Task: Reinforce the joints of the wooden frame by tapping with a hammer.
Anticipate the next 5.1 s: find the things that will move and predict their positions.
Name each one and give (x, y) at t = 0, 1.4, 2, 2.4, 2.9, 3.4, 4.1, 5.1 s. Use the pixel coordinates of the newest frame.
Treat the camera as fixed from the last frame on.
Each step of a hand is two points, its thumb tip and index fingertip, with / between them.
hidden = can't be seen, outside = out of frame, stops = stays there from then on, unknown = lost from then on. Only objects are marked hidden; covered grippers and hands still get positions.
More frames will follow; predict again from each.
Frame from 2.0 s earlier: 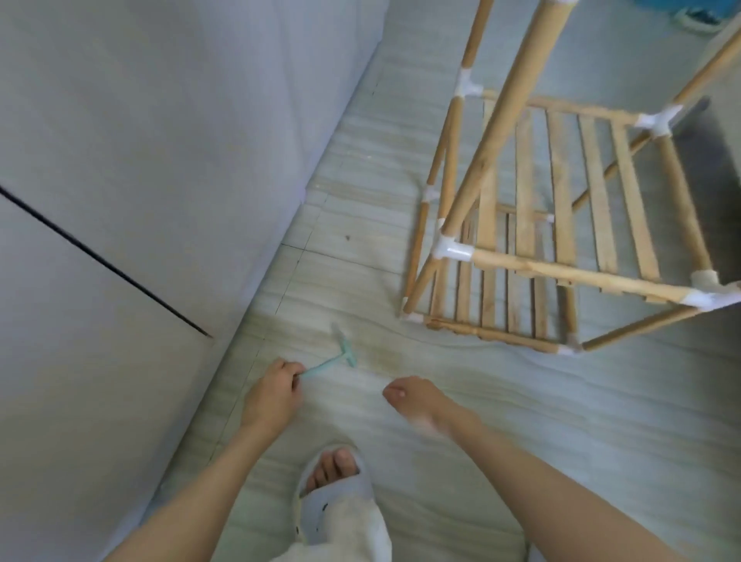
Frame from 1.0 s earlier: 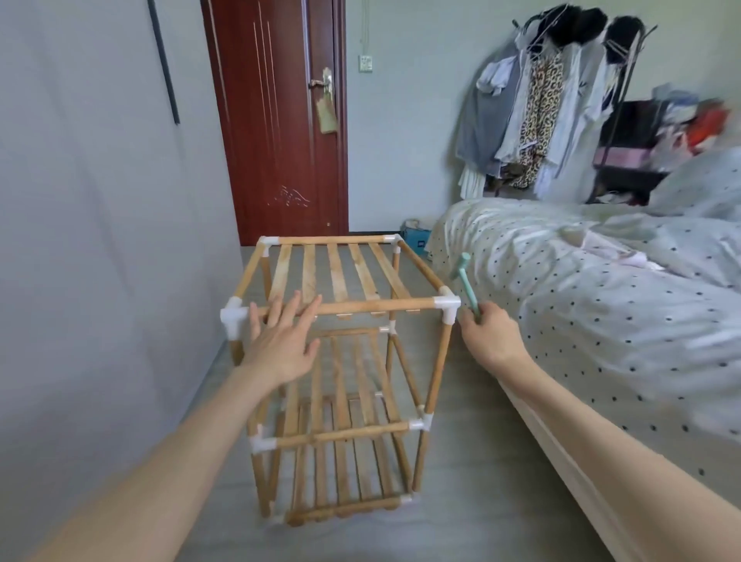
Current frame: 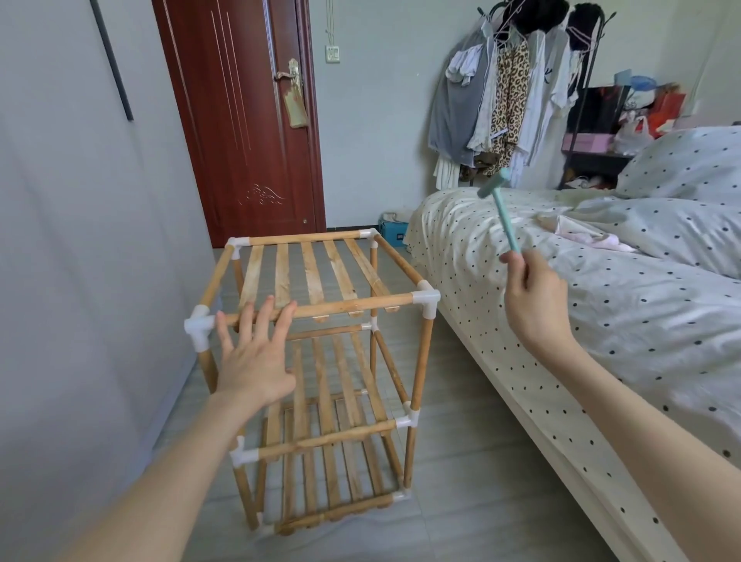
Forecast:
small teal hammer: (502, 212) (445, 302) (459, 309) (492, 305) (457, 298) (371, 250) (400, 274) (464, 314)
wooden slatted rack with white joints: (322, 371) (322, 374) (321, 370) (320, 369) (319, 372) (338, 369) stops
left hand: (286, 362)/(290, 293) (288, 363)/(290, 296) (290, 363)/(291, 295) (292, 360)/(291, 298) (262, 322)/(255, 298) (362, 335)/(327, 311) (270, 342)/(274, 293) (286, 365)/(298, 296)
right hand: (520, 248)/(507, 260) (470, 318)/(473, 344) (476, 331)/(475, 344) (487, 330)/(481, 340) (446, 308)/(441, 327) (384, 282)/(378, 293) (422, 293)/(422, 314) (500, 314)/(502, 351)

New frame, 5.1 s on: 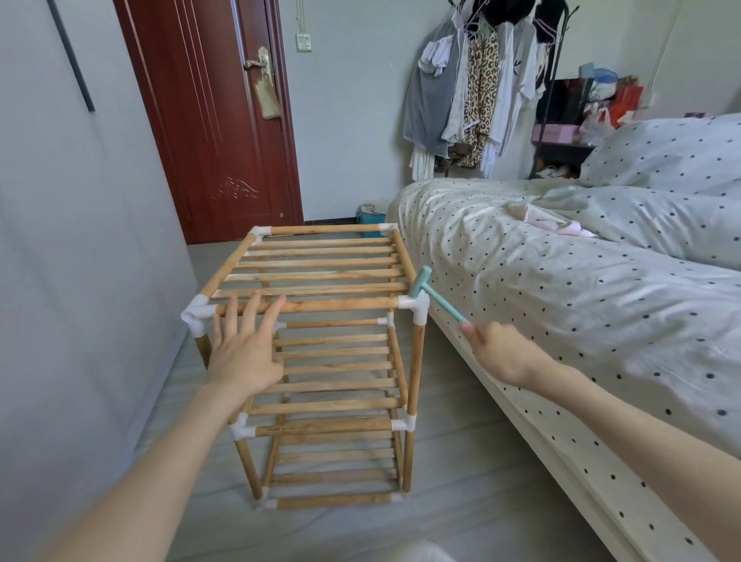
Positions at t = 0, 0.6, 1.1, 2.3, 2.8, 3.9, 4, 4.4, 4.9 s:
small teal hammer: (439, 299) (436, 295) (456, 269) (345, 259) (335, 264) (524, 212) (442, 303) (474, 243) (440, 290)
wooden slatted rack with white joints: (326, 362) (326, 362) (326, 362) (313, 361) (307, 376) (306, 384) stops
left hand: (270, 357)/(279, 289) (268, 357)/(280, 288) (266, 357)/(278, 290) (263, 298)/(257, 288) (318, 351)/(318, 334) (255, 363)/(267, 299) stops
right hand: (472, 298)/(475, 332) (469, 295)/(481, 329) (476, 291)/(481, 320) (365, 275)/(369, 296) (355, 284)/(348, 303) (503, 267)/(497, 296) (470, 315)/(485, 349) (496, 273)/(506, 313) (469, 294)/(480, 331)

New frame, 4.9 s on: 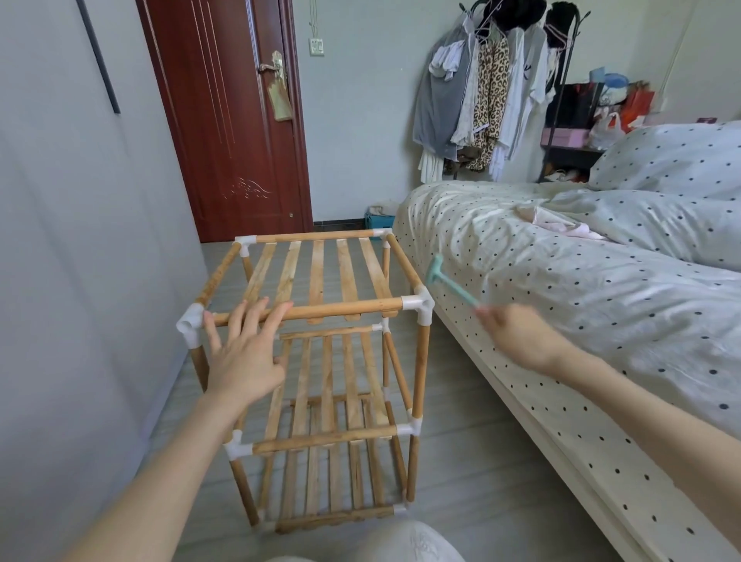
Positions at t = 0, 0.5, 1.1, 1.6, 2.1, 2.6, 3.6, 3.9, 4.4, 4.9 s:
small teal hammer: (453, 285) (444, 299) (431, 239) (354, 263) (353, 258) (436, 265) (506, 231) (472, 225) (441, 311) (513, 280)
left hand: (277, 350)/(286, 293) (276, 353)/(287, 293) (295, 344)/(288, 296) (209, 304)/(206, 289) (287, 338)/(285, 311) (240, 362)/(248, 301) (245, 363)/(249, 303) (249, 362)/(251, 301) (248, 366)/(251, 306) (255, 364)/(260, 299)
right hand: (480, 290)/(490, 324) (476, 306)/(481, 335) (443, 262)/(434, 284) (375, 294)/(371, 325) (373, 282)/(373, 306) (464, 273)/(463, 305) (510, 273)/(507, 310) (484, 261)/(483, 302) (462, 328)/(471, 366) (511, 315)/(508, 355)

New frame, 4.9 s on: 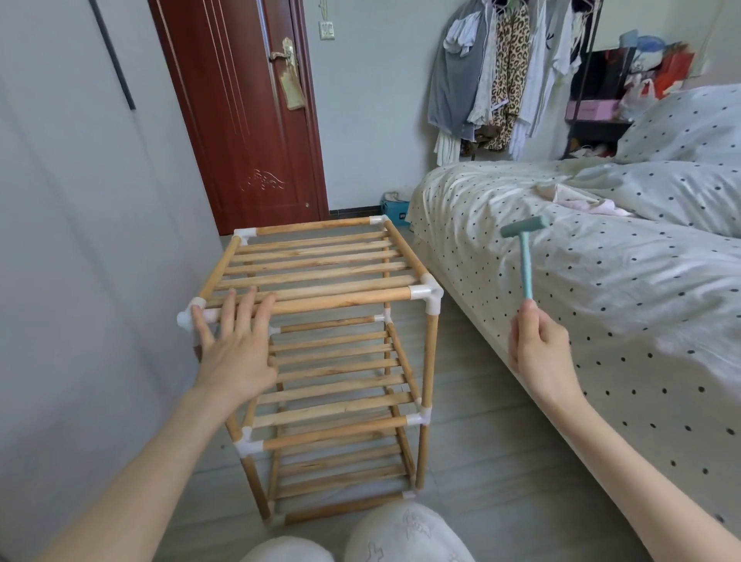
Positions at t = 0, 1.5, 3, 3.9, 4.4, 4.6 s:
small teal hammer: (526, 260) (484, 398) (453, 371) (383, 370) (382, 365) (456, 377)
wooden slatted rack with white joints: (324, 363) (357, 353) (378, 343) (370, 340) (352, 341) (357, 333)
left hand: (267, 350)/(269, 286) (364, 341)/(372, 279) (411, 318)/(422, 260) (398, 290)/(405, 258) (370, 302)/(361, 283) (440, 285)/(419, 267)
right hand: (524, 296)/(521, 337) (494, 417)/(492, 431) (455, 389)/(445, 400) (386, 392)/(371, 405) (392, 390)/(372, 402) (460, 403)/(442, 417)

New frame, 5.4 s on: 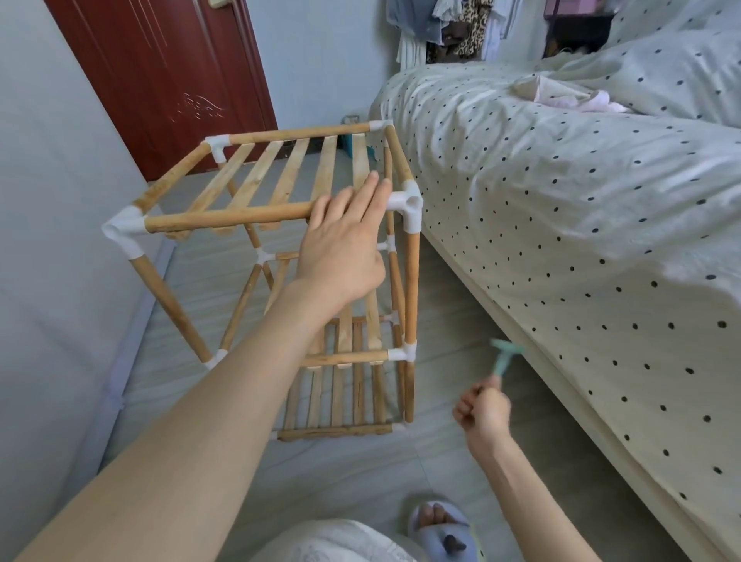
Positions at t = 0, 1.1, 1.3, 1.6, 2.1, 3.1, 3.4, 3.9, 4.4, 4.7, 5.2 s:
small teal hammer: (501, 362) (484, 368) (452, 363) (439, 328) (472, 323) (470, 309) (472, 311) (481, 317) (401, 325) (373, 331) (417, 318)
wooden slatted rack with white joints: (303, 284) (308, 284) (308, 282) (306, 282) (324, 280) (313, 279) (313, 279) (315, 277) (304, 280) (311, 288) (293, 284)
left hand: (365, 243)/(384, 166) (365, 246)/(383, 167) (361, 243)/(382, 164) (262, 246)/(265, 177) (315, 230)/(331, 192) (331, 241)/(353, 186) (333, 241)/(353, 186) (333, 239)/(355, 185) (319, 201)/(336, 151) (228, 237)/(248, 230) (318, 222)/(318, 201)
right hand: (485, 373)/(470, 389) (470, 376)/(455, 392) (445, 377)/(434, 397) (425, 342)/(400, 353) (465, 340)/(447, 348) (456, 316)/(445, 319) (457, 312)/(441, 322) (452, 317)/(437, 323) (391, 342)/(380, 352) (363, 347)/(353, 360) (411, 340)/(392, 350)

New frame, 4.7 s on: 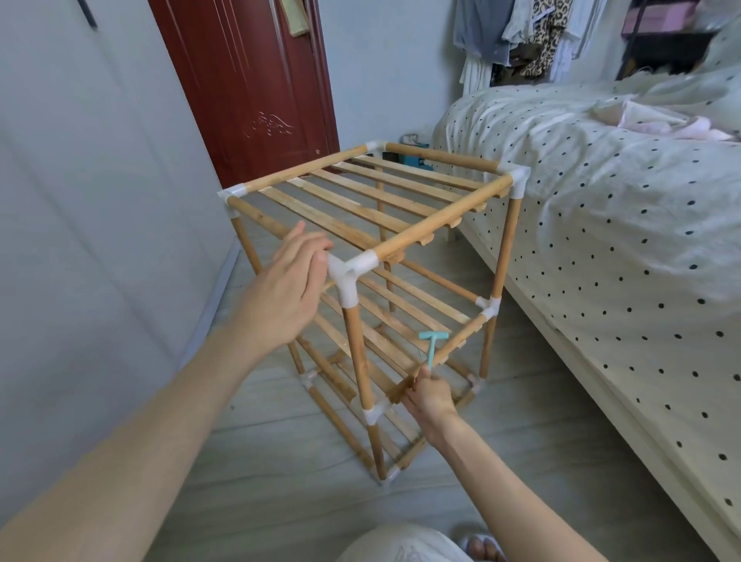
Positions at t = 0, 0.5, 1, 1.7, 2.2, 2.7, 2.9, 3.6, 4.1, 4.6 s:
small teal hammer: (432, 349) (479, 341) (520, 372) (518, 351) (480, 353) (549, 373) (586, 387) (502, 353) (434, 345) (419, 339)
wooden slatted rack with white joints: (380, 301) (363, 297) (370, 295) (370, 289) (369, 288) (370, 287) (376, 285) (371, 287) (360, 298) (348, 303)
left hand: (319, 250)/(332, 244) (402, 241)/(398, 221) (392, 255)/(380, 196) (375, 274)/(369, 210) (378, 275)/(370, 211) (376, 274)/(378, 207) (397, 262)/(401, 196) (412, 255)/(415, 193) (378, 260)/(397, 206) (329, 277)/(326, 247)
right hand: (422, 364)/(409, 376) (471, 363)/(449, 370) (527, 396)/(514, 406) (519, 371)/(508, 376) (487, 376)/(476, 379) (523, 376)/(507, 376) (547, 382)/(520, 379) (469, 347)/(450, 358) (440, 376)/(427, 391) (427, 366)/(416, 382)

